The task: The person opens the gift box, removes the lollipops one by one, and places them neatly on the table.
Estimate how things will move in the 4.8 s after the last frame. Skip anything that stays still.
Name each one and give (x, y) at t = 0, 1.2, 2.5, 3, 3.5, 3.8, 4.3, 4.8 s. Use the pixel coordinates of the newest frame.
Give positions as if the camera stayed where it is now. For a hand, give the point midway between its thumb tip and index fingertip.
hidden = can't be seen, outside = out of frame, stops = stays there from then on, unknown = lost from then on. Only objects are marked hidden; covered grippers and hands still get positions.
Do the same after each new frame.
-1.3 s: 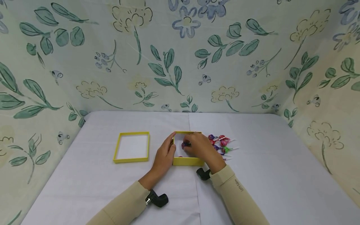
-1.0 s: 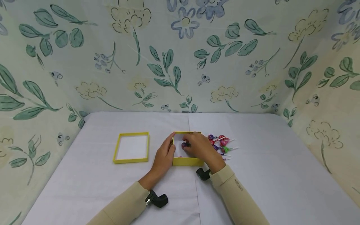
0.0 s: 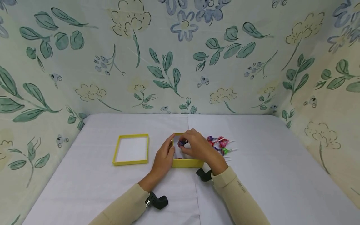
purple lollipop: (181, 143) (220, 148) (227, 156) (227, 156) (228, 157) (227, 157) (226, 157) hidden
right hand: (182, 145) (222, 149) (231, 159) (230, 159) (230, 157) (230, 157) (225, 158) (213, 157)

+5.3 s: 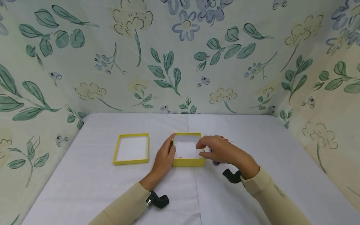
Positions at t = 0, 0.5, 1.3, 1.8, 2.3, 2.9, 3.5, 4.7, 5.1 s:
pink-red lollipop: (181, 158) (181, 158) (181, 158) (181, 158) (181, 157) (181, 156) (183, 153) (215, 153) (221, 159)
right hand: (201, 154) (194, 156) (189, 159) (186, 160) (183, 161) (182, 160) (186, 155) (219, 157) (225, 162)

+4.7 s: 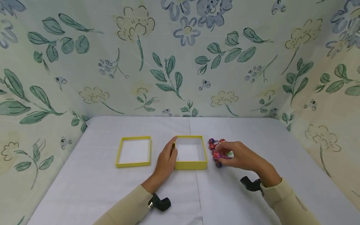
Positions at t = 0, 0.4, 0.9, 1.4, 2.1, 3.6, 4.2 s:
pink-red lollipop: (217, 156) (222, 161) (230, 164) (233, 166) (233, 169) stops
left hand: (179, 143) (179, 142) (179, 142) (178, 142) (178, 142) (170, 128) (174, 136)
right hand: (221, 159) (227, 164) (234, 167) (237, 168) (240, 168) (219, 142) (212, 141)

